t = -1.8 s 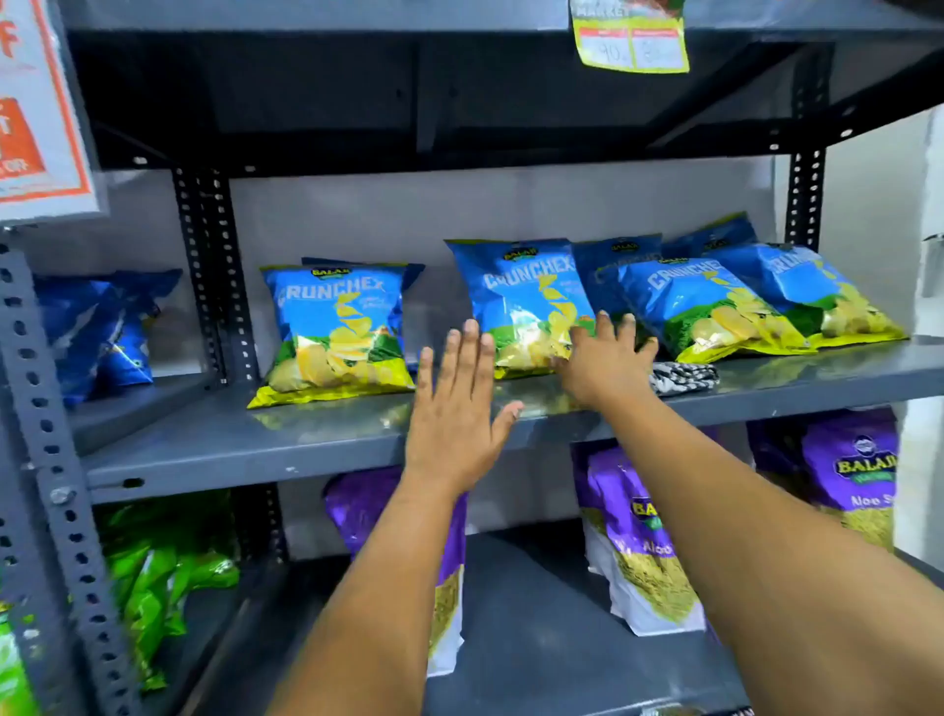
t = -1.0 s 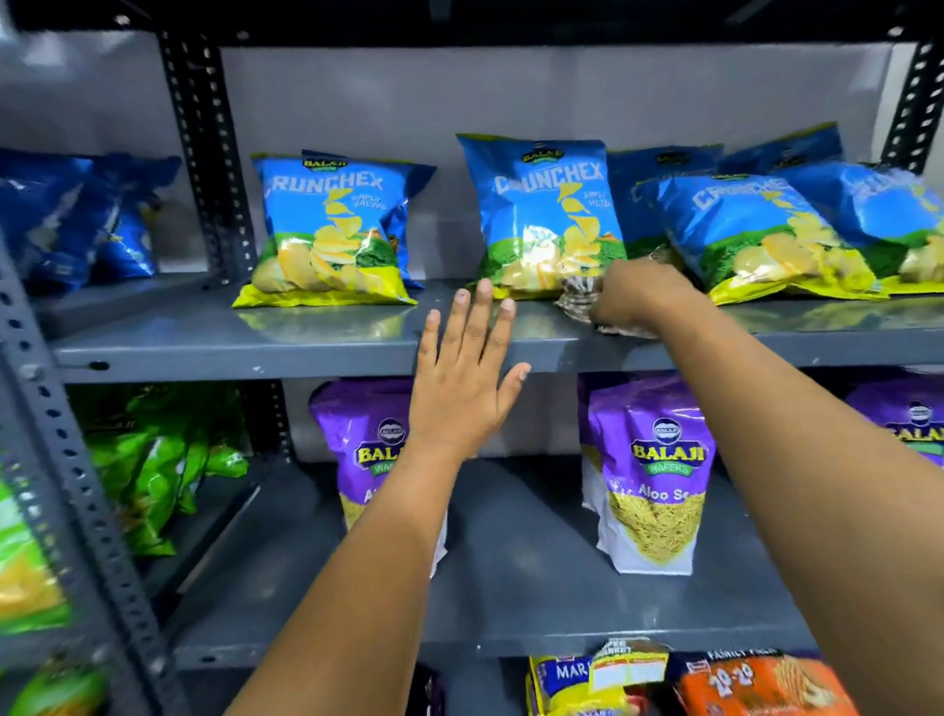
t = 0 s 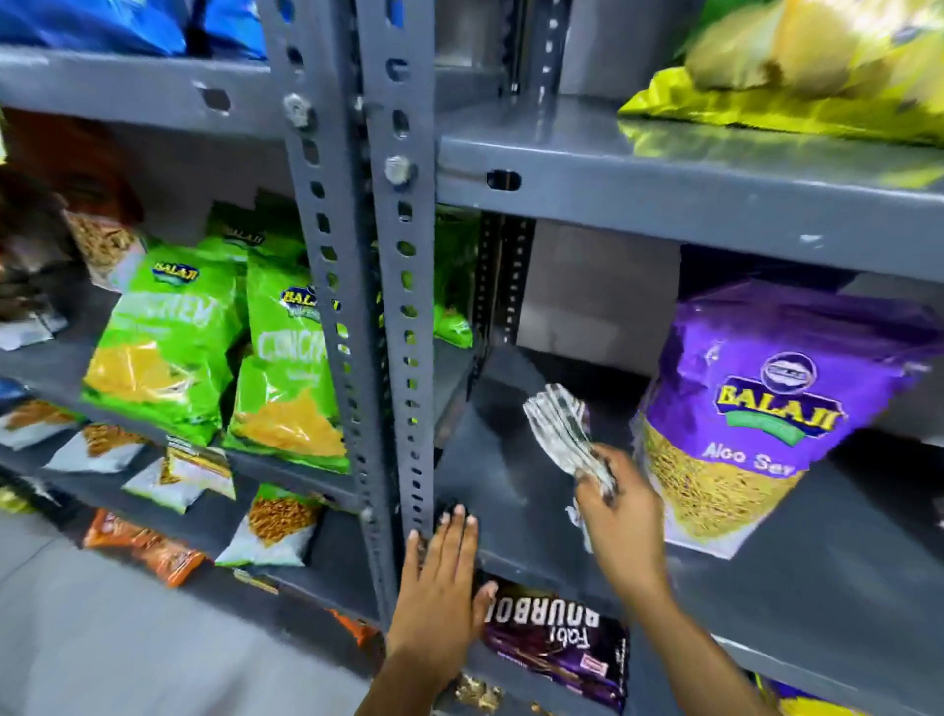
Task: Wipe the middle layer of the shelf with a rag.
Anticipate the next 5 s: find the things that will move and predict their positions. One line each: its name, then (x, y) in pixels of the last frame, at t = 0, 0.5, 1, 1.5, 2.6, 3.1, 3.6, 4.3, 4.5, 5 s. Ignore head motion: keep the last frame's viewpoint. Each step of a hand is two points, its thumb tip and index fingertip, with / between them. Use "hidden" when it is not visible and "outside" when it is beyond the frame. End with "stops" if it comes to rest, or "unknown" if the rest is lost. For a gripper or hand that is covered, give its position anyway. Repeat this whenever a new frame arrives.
black and white checkered rag: (569, 440) (564, 399) (515, 433) (523, 465) (564, 566) (558, 549) (795, 653) (841, 476) (812, 465) (911, 655)
left hand: (488, 569)/(463, 507) (491, 597)/(467, 509) (478, 600)/(458, 524) (441, 614)/(413, 514) (477, 611)/(425, 535) (521, 617)/(463, 542) (622, 596)/(575, 512) (658, 548)/(603, 492) (665, 556)/(604, 494) (651, 550)/(604, 494)
right hand: (580, 472)/(578, 446) (541, 388)/(556, 381) (521, 431)/(486, 414) (536, 466)/(497, 454) (586, 597)/(533, 555) (570, 559)/(519, 515) (840, 696)/(754, 615) (838, 493)/(822, 452) (831, 506)/(806, 462) outside/(918, 652)

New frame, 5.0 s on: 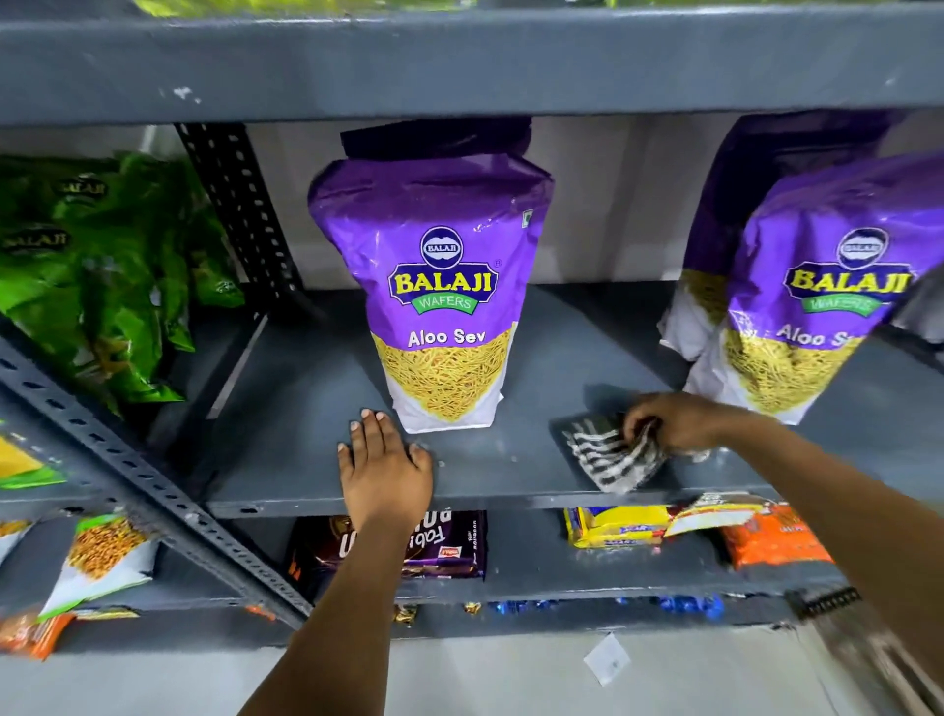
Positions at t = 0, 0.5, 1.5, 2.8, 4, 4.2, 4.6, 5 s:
black and white checkered rag: (619, 452) (585, 430) (622, 468) (712, 468) (834, 345) (871, 402) (909, 371) outside
left hand: (410, 444)/(375, 409) (409, 443)/(374, 409) (407, 444)/(374, 412) (645, 440)/(612, 389) (720, 415)/(658, 394) (716, 419)/(661, 388) (696, 419)/(658, 388) (701, 417)/(659, 388)
right hand: (669, 434)/(622, 447) (612, 449)/(570, 421) (640, 507)/(636, 466) (748, 488)/(722, 453) (806, 364)/(789, 335) (865, 423)/(836, 394) (913, 378)/(888, 365) outside/(940, 448)

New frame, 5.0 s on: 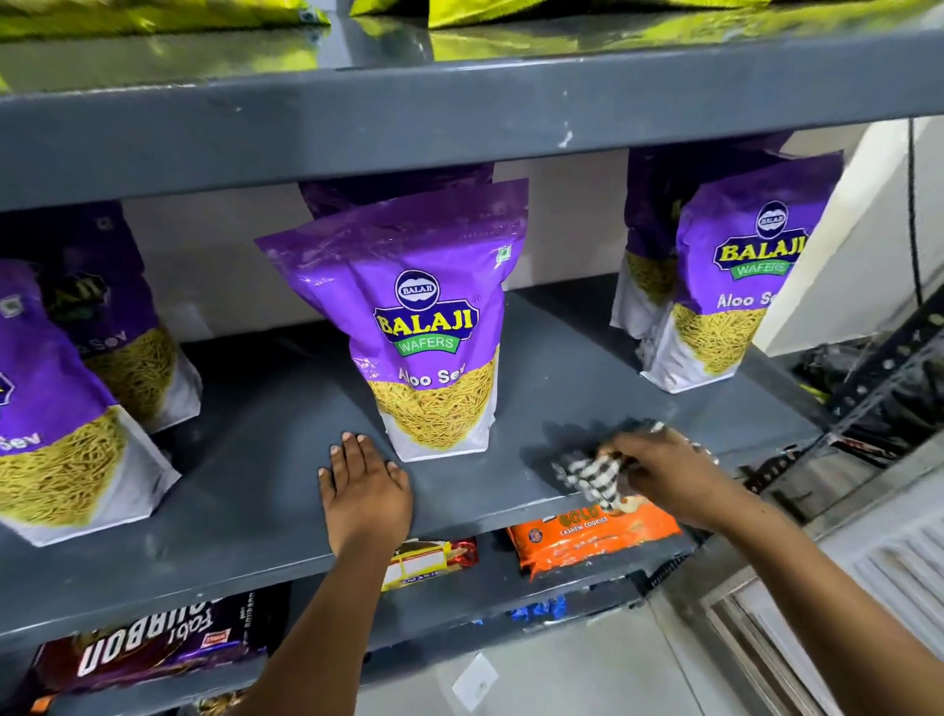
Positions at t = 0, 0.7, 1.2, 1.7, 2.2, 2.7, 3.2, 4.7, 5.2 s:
black and white checkered rag: (619, 468) (565, 472) (557, 351) (640, 401) (642, 423) (584, 477) (746, 413) (58, 613) outside
left hand: (386, 461)/(356, 434) (384, 463)/(355, 433) (390, 464)/(358, 445) (390, 465)/(358, 441) (386, 462)/(356, 441) (384, 464)/(359, 437) (386, 462)/(359, 433) outside outside
right hand: (622, 479)/(595, 454) (555, 479)/(505, 449) (535, 371)/(551, 340) (645, 418)/(641, 408) (662, 443)/(646, 415) (595, 507)/(559, 473) (748, 438)/(732, 396) (85, 690)/(20, 633) outside

